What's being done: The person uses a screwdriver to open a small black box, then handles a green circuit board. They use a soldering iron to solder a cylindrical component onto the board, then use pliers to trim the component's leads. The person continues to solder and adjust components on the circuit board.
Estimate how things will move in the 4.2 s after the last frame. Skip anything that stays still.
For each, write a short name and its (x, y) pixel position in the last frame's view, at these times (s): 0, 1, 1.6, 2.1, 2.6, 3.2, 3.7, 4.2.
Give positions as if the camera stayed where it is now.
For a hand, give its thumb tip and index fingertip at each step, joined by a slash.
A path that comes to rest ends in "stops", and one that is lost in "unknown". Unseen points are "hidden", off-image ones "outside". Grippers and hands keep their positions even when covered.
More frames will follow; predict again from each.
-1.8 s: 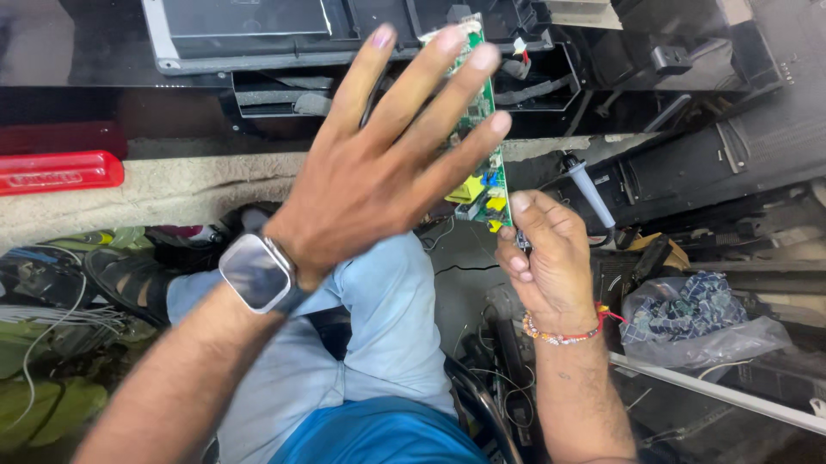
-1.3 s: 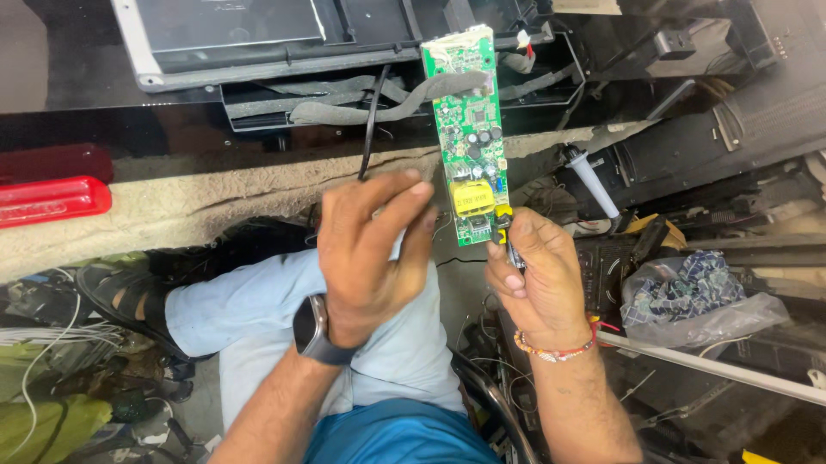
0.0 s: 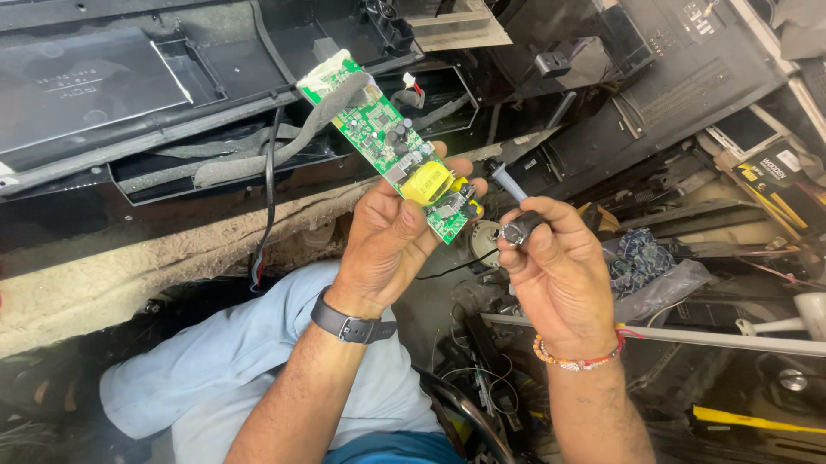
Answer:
green circuit board: (387, 146) (406, 140) (415, 135) (420, 130) (417, 122) (416, 119) (417, 119) (412, 112)
black cylindrical capacitor: (520, 228) (498, 219) (502, 212) (495, 200) (496, 186) (492, 185) (489, 187) (487, 181)
left hand: (410, 211)/(439, 147) (434, 207)/(457, 155) (445, 208)/(461, 153) (448, 199)/(461, 146) (441, 182)/(461, 133) (437, 175)/(456, 135) (436, 175)/(454, 133) (431, 170)/(451, 134)
right hand: (545, 232)/(530, 205) (509, 232)/(527, 212) (513, 221)/(525, 209) (509, 211)/(519, 192) (508, 194)/(523, 169) (496, 187)/(493, 166) (494, 189)/(494, 164) (482, 215)/(513, 170)

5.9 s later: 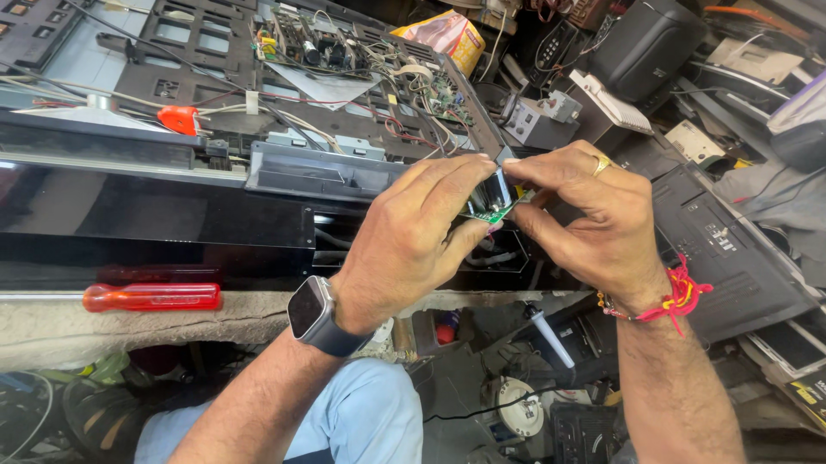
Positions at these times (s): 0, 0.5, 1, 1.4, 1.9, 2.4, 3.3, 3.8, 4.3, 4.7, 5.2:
green circuit board: (492, 209) (433, 186) (383, 167) (354, 143) (324, 153) (336, 151) (344, 150) (347, 149) (374, 144) (416, 141) (440, 154)
black cylindrical capacitor: (496, 188) (423, 159) (352, 130) (296, 107) (259, 123) (268, 123) (285, 122) (289, 117) (320, 114) (395, 119) (425, 133)
round yellow flux tin: hidden (381, 327) (396, 339) (403, 344) (548, 235) stops
grey-handled soldering iron: (546, 331) (546, 331) (546, 331) (546, 331) (546, 331) (548, 326) (665, 249) (658, 251) (709, 272) (611, 290) (541, 262)
right hand: (515, 205)/(509, 165) (512, 291)/(526, 276) (386, 302)/(400, 293) (392, 371)/(415, 328) (534, 257)/(583, 223) (570, 342)/(552, 331) (670, 240)/(673, 248) (656, 253)/(658, 241) (710, 291)/(704, 283) (637, 323)/(619, 312) (560, 283)/(551, 260)

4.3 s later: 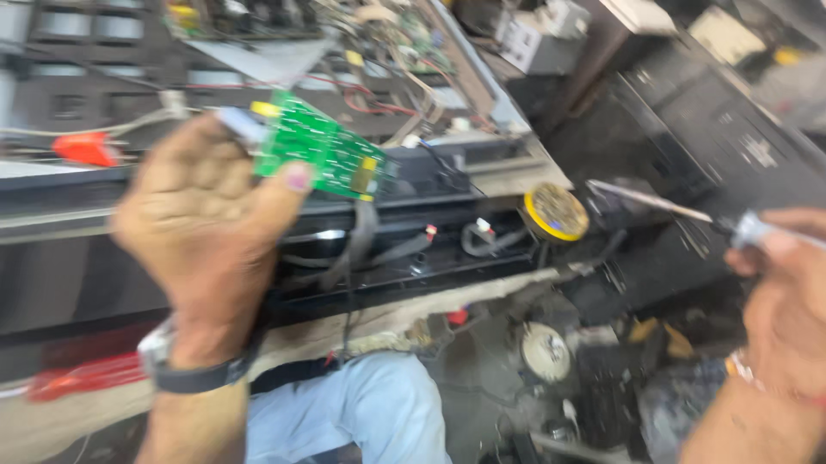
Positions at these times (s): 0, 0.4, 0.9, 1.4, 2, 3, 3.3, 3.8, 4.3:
green circuit board: (320, 148) (370, 139) (402, 153) (401, 156) (405, 156) (423, 158) (425, 161) (461, 181) (470, 172)
black cylindrical capacitor: (240, 125) (338, 114) (379, 129) (377, 134) (381, 135) (396, 141) (399, 144) (453, 168) (458, 156)
grey-handled soldering iron: (755, 231) (634, 258) (547, 248) (540, 247) (544, 248) (553, 252) (554, 253) (578, 247) (609, 243)
left hand: (296, 166)/(233, 109) (370, 161)/(317, 91) (403, 179)/(349, 101) (402, 182)/(352, 106) (409, 182)/(355, 106) (422, 188)/(377, 118) (424, 189)/(376, 118) (469, 217)/(418, 148) (462, 174)/(439, 139)
right hand: (754, 251)/(747, 241) (665, 293)/(644, 281) (572, 273)/(561, 243) (563, 270)/(553, 239) (564, 274)/(559, 240) (573, 278)/(564, 243) (575, 280)/(565, 244) (605, 269)/(590, 244) (634, 259)/(614, 241)

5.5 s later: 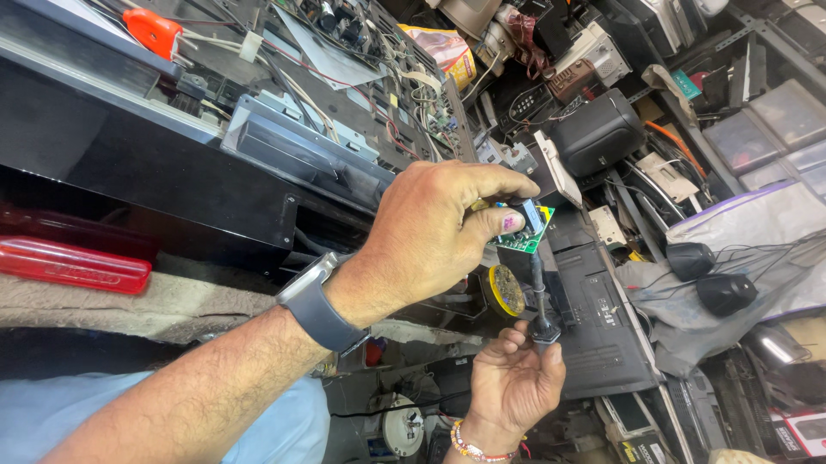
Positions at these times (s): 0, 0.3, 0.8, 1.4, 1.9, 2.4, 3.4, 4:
green circuit board: (527, 229) (528, 227) (525, 226) (524, 227) (527, 225) (525, 223) (514, 216) (514, 209)
black cylindrical capacitor: (525, 214) (528, 213) (526, 211) (526, 214) (526, 211) (525, 213) (515, 207) (513, 199)
grey-handled soldering iron: (545, 329) (544, 328) (541, 327) (540, 330) (536, 329) (534, 329) (530, 321) (525, 316)
left hand: (512, 220)/(532, 190) (513, 219)/(534, 191) (511, 216)/(531, 185) (511, 220)/(530, 194) (515, 223)/(525, 193) (512, 226)/(524, 193) (505, 263)/(514, 175) (486, 239)/(506, 169)
right hand: (559, 349)/(545, 326) (558, 349)/(545, 328) (556, 346)/(542, 326) (555, 348)/(539, 326) (551, 347)/(538, 328) (549, 346)/(535, 327) (543, 339)/(530, 318) (540, 339)/(526, 316)

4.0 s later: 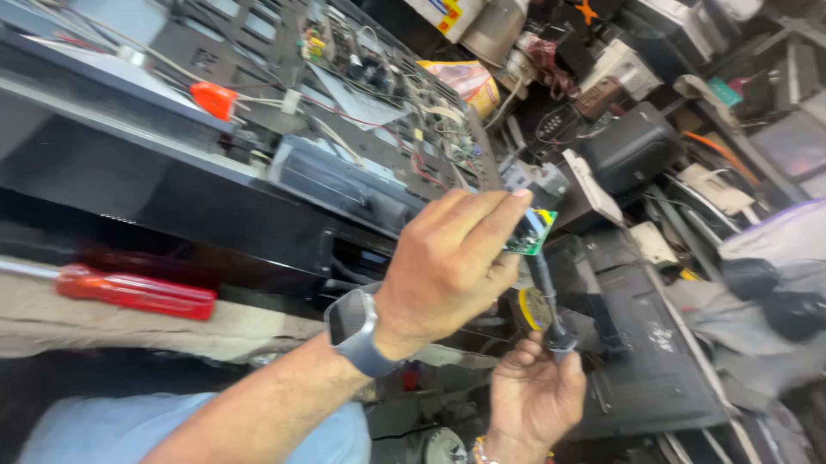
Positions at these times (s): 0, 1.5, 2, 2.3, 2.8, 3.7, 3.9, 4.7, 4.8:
green circuit board: (532, 232) (531, 259) (533, 260) (533, 265) (522, 282) (473, 285) stops
black cylindrical capacitor: (530, 223) (535, 253) (537, 255) (532, 262) (532, 275) (485, 334) (484, 340) (480, 355) (482, 355)
grey-handled soldering iron: (560, 339) (599, 256) (577, 255) (577, 259) (588, 299) (565, 374) (557, 363) (563, 372) (567, 373)
left hand: (508, 262)/(521, 196) (505, 271)/(536, 223) (511, 293)/(538, 224) (522, 275)/(546, 237) (521, 280)/(532, 255) (470, 338)/(485, 316) (469, 342)/(485, 321) (458, 354)/(477, 338) (460, 354)/(478, 339)
right hand: (577, 363)/(560, 339) (574, 279)/(602, 251) (520, 287)/(581, 251) (515, 293)/(579, 257) (520, 310)/(585, 294) (499, 363)/(559, 374) (492, 363)/(553, 372) (488, 371)/(560, 382) (490, 372)/(564, 385)

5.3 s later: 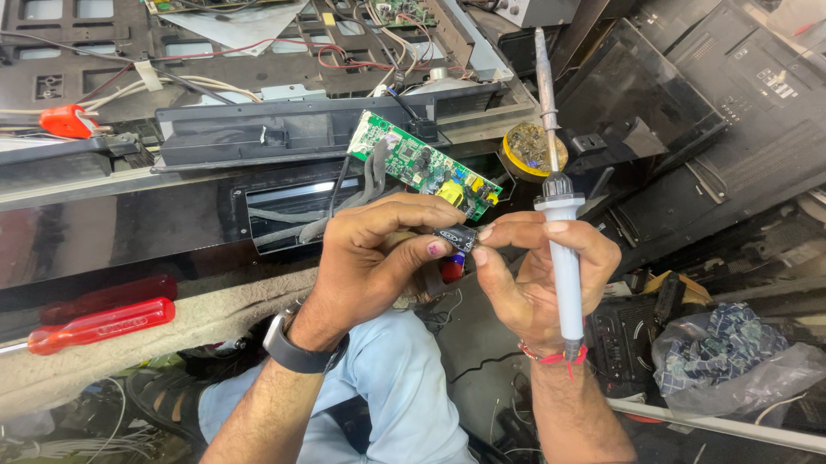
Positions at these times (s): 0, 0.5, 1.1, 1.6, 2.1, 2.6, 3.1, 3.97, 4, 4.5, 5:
green circuit board: (423, 166) (423, 166) (413, 164) (398, 155) (396, 146) (401, 166) (415, 133) (403, 120) (403, 119) (398, 92) (400, 71)
black cylindrical capacitor: (457, 237) (431, 219) (438, 216) (403, 200) (424, 174) (382, 147) (395, 125) (371, 116) (369, 115) (370, 83) hidden
grey-handled soldering iron: (560, 213) (554, 205) (543, 186) (534, 159) (529, 143) (492, 129) (516, 80) (494, 64) (494, 63) (478, 27) outside
left hand: (438, 245)/(449, 221) (418, 232)/(424, 199) (426, 230)/(429, 198) (396, 217)/(395, 182) (407, 184)/(410, 152) (365, 152)/(371, 118) (386, 140)/(374, 102) (364, 132)/(353, 94) (362, 132)/(350, 93) (360, 89)/(354, 52) outside
right hand: (480, 249)/(556, 225) (465, 230)/(535, 207) (464, 224)/(530, 192) (443, 216)/(527, 168) (452, 199)/(528, 149) (430, 201)/(479, 134) (437, 166)/(527, 94) (417, 155)/(508, 78) (417, 154)/(507, 78) (418, 118)/(499, 34) (447, 17)/outside

